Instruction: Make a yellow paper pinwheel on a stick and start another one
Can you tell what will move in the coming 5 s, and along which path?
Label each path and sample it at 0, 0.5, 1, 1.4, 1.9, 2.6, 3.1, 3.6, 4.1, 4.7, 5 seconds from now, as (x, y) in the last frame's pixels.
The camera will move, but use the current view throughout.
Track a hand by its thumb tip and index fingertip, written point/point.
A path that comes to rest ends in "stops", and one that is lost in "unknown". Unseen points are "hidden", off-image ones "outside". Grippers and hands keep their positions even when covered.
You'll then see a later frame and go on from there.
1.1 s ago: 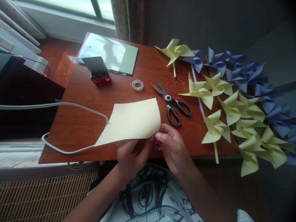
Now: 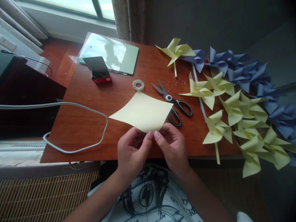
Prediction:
yellow paper sheet (rolls into a stick): (143, 113) (147, 112) (147, 113) (148, 114) (146, 113) (148, 113) (151, 113) (153, 115) (154, 108) (156, 108) (155, 101)
left hand: (154, 133)/(154, 132) (154, 133)/(153, 135) (154, 132)/(153, 135) (152, 132)/(152, 140) (151, 129)/(150, 143) (154, 130)/(152, 127) (154, 131)/(151, 127) (153, 129)/(150, 128) (152, 130)/(148, 127) (154, 130)/(151, 125) (155, 131)/(151, 128)
right hand: (154, 132)/(155, 133) (154, 132)/(155, 134) (154, 132)/(154, 133) (154, 131)/(152, 136) (154, 131)/(152, 131) (154, 131)/(153, 129) (155, 128)/(152, 128) (154, 131)/(152, 127) (154, 131)/(152, 127) (156, 128)/(155, 124) (155, 129)/(155, 127)

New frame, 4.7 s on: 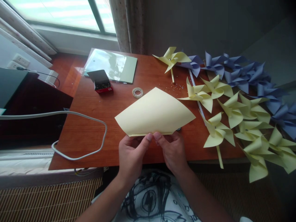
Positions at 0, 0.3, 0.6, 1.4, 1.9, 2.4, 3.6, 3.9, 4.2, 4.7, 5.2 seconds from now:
yellow paper sheet (rolls into a stick): (154, 114) (153, 108) (151, 107) (151, 108) (151, 108) (152, 107) (147, 105) (147, 106) (151, 105) (148, 105) (146, 104)
left hand: (153, 136)/(150, 131) (154, 137)/(150, 134) (154, 134)/(149, 134) (151, 129)/(148, 130) (150, 129)/(147, 130) (140, 128)/(135, 132) (148, 126)/(144, 127) (148, 126)/(144, 127) (140, 125)/(135, 127) (141, 127)/(136, 127) (139, 124)/(134, 126)
right hand: (154, 134)/(153, 129) (154, 135)/(154, 132) (153, 134)/(152, 133) (154, 130)/(155, 131) (156, 127)/(157, 130) (156, 127)/(159, 132) (159, 127)/(160, 126) (159, 125)/(159, 126) (161, 123)/(162, 126) (160, 123)/(161, 125) (176, 121)/(179, 121)

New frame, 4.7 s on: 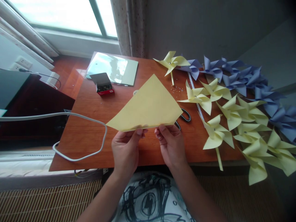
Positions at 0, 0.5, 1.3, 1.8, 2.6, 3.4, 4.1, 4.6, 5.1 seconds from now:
yellow paper sheet (rolls into a stick): (149, 107) (147, 106) (150, 108) (152, 109) (151, 110) (152, 113) (151, 113) (152, 115) (152, 117)
left hand: (142, 128)/(137, 128) (140, 125)/(135, 127) (145, 125)/(142, 125) (147, 127)/(142, 126) (146, 125)/(140, 127) (149, 126)/(143, 125) (151, 125)/(146, 122) stops
right hand: (161, 124)/(162, 127) (176, 122)/(179, 123) (159, 124)/(160, 124) (161, 124)/(162, 126) (160, 123)/(161, 125) (159, 125)/(160, 125) (160, 124)/(163, 122) (161, 123)/(163, 123) (160, 125)/(162, 125)

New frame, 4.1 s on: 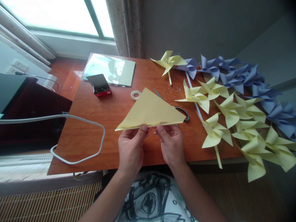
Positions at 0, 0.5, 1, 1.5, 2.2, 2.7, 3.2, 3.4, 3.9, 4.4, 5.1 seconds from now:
yellow paper sheet (rolls into a stick): (148, 113) (150, 115) (149, 118) (147, 118) (150, 123) (150, 126) (150, 127) (150, 127) (148, 136) (144, 133) (137, 132)
left hand: (148, 125)/(143, 123) (148, 125)/(144, 124) (147, 124)/(143, 123) (146, 125)/(143, 123) (150, 127)/(146, 124) (148, 126)/(144, 126) (150, 127)/(145, 127) (149, 126)/(146, 126) (156, 134)/(153, 133) (152, 133)/(147, 132) (151, 134)/(150, 132)
right hand: (158, 125)/(160, 122) (159, 123)/(161, 123) (158, 125)/(160, 125) (157, 126)/(158, 125) (158, 126)/(159, 126) (156, 129)/(158, 130) (158, 129)/(158, 130) (157, 129)/(158, 130) (162, 125)/(162, 136) (164, 130)/(160, 133) (163, 126)/(155, 137)

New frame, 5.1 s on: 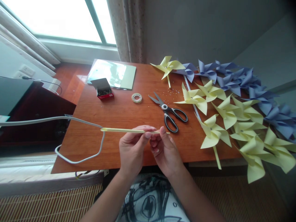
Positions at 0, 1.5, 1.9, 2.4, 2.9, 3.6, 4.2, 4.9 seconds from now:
yellow paper sheet (rolls into a stick): (138, 131) (157, 129) (161, 130) (164, 139) (155, 125) (141, 111) (145, 112) (148, 117)
left hand: (150, 133)/(149, 131) (162, 127)/(158, 129) (165, 132)/(165, 135) (166, 147)/(164, 150) (160, 134)/(161, 133) (147, 113)/(146, 114) (149, 114)/(151, 114) (150, 117)/(152, 117)
right hand: (162, 127)/(154, 136) (158, 108)/(157, 111) (164, 106)/(164, 107) (164, 142)/(165, 134) (162, 119)/(156, 113) (151, 131)/(150, 131) (154, 130)/(152, 132) (154, 132)/(149, 134)

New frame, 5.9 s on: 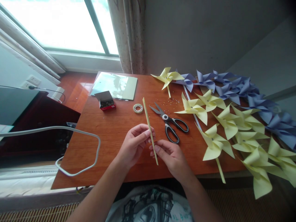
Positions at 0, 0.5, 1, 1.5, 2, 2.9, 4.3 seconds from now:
yellow paper sheet (rolls into a stick): (150, 131) (151, 132) (156, 141) (158, 143) (157, 140) (160, 136) (157, 136)
left hand: (152, 132)/(153, 132) (152, 131)/(153, 131) (161, 138)/(158, 141) (162, 141)/(160, 145) (162, 140)/(159, 143) (166, 141)/(158, 139) (160, 136)/(158, 140)
right hand: (154, 146)/(148, 149) (153, 147)/(149, 151) (160, 135)/(157, 130) (161, 134)/(158, 134) stops

